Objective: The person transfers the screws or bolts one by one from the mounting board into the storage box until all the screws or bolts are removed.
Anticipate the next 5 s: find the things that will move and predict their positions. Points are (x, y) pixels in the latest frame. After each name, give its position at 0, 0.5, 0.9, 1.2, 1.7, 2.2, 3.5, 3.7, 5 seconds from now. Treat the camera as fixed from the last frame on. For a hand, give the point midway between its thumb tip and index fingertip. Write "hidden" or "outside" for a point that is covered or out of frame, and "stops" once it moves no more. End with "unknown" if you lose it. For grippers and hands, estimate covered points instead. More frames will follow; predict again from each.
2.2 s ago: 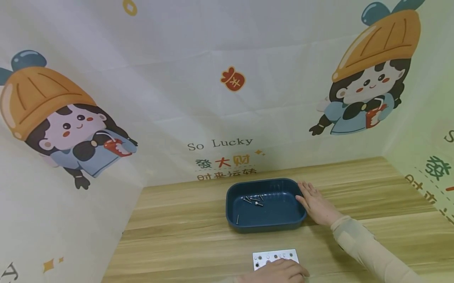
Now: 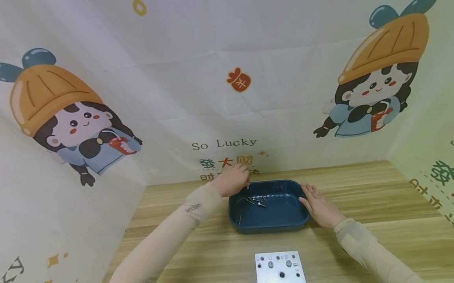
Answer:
small metal screw: (248, 186) (250, 199) (252, 209) stops
small metal screw: hidden hidden hidden hidden hidden hidden (261, 281) (259, 264) (257, 190)
left hand: (242, 179) (246, 189) (246, 192) (249, 210) (254, 240) (257, 273) (253, 268) (251, 250) (251, 184)

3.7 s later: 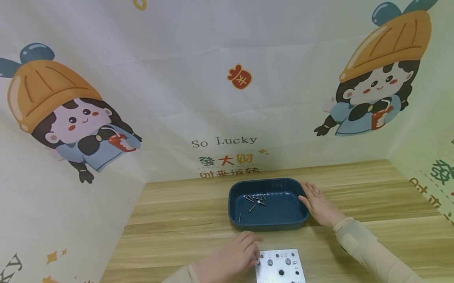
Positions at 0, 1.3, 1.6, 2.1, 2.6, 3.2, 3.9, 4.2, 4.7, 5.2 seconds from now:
small metal screw: (258, 262) (257, 189) hidden hidden hidden hidden hidden hidden hidden hidden
left hand: (250, 248) (251, 182) (251, 188) (247, 190) (251, 200) (271, 242) (288, 274) (286, 273) stops

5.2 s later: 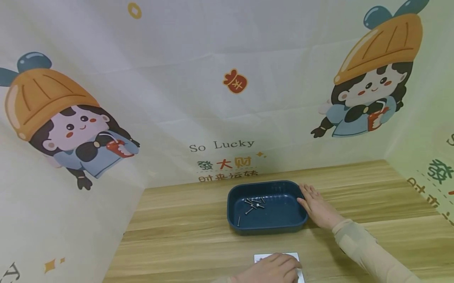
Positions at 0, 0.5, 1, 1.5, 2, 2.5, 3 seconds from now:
small metal screw: hidden (272, 244) (251, 201) (249, 199) hidden hidden hidden
left hand: (285, 273) (265, 236) (245, 193) (243, 191) (241, 194) (243, 195) unknown

